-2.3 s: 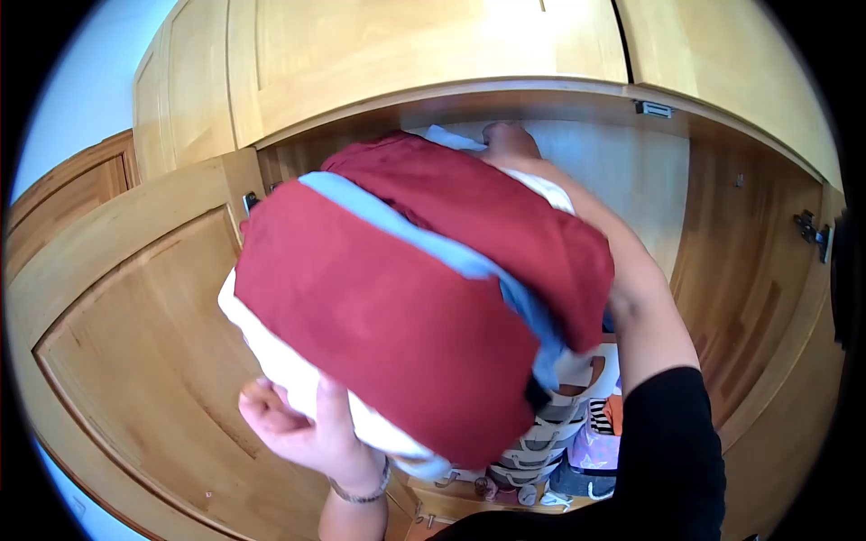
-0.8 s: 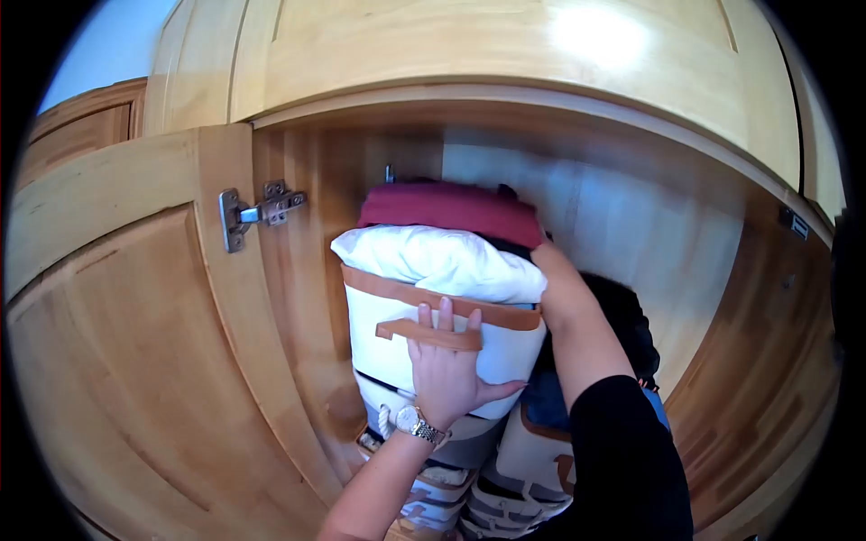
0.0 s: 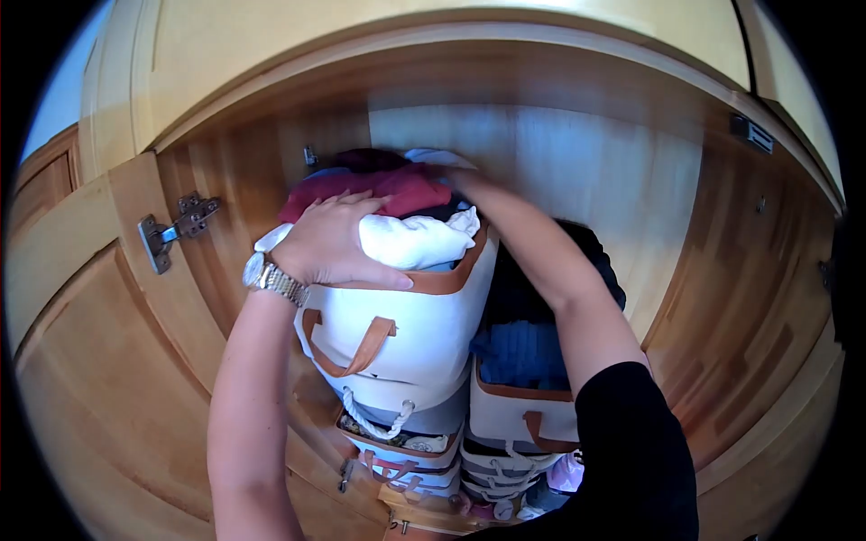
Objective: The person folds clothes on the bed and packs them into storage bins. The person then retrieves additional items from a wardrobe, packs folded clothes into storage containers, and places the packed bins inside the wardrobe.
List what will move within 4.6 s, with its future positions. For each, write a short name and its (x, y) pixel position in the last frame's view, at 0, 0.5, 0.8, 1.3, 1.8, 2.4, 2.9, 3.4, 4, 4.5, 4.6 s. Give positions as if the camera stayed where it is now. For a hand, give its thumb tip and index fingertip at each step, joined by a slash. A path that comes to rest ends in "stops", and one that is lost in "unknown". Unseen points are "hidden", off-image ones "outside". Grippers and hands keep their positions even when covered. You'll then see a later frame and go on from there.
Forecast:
white fabric bin with brown handles and maroon clothes: (390, 277) (387, 276) (397, 251) stops
left hand: (398, 287)/(373, 202) (393, 278)/(374, 184) (465, 347)/(472, 270) (629, 513)/(658, 490) outside outside unknown
right hand: (411, 173)/(403, 164) (568, 243)/(570, 207) outside outside outside outside unknown

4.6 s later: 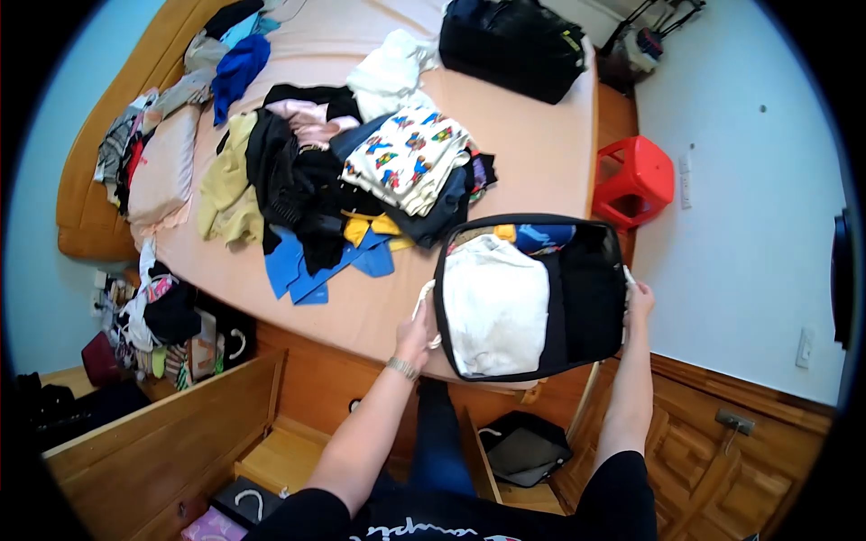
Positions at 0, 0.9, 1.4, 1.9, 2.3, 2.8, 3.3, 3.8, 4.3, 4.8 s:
black storage bin with rope handles and folded clothes: (530, 298) (269, 458) hidden hidden hidden hidden outside outside outside outside
left hand: (426, 300)/(426, 318) (180, 517)/(195, 525) unknown
right hand: (628, 284)/(634, 280) (328, 440)/(321, 438) unknown

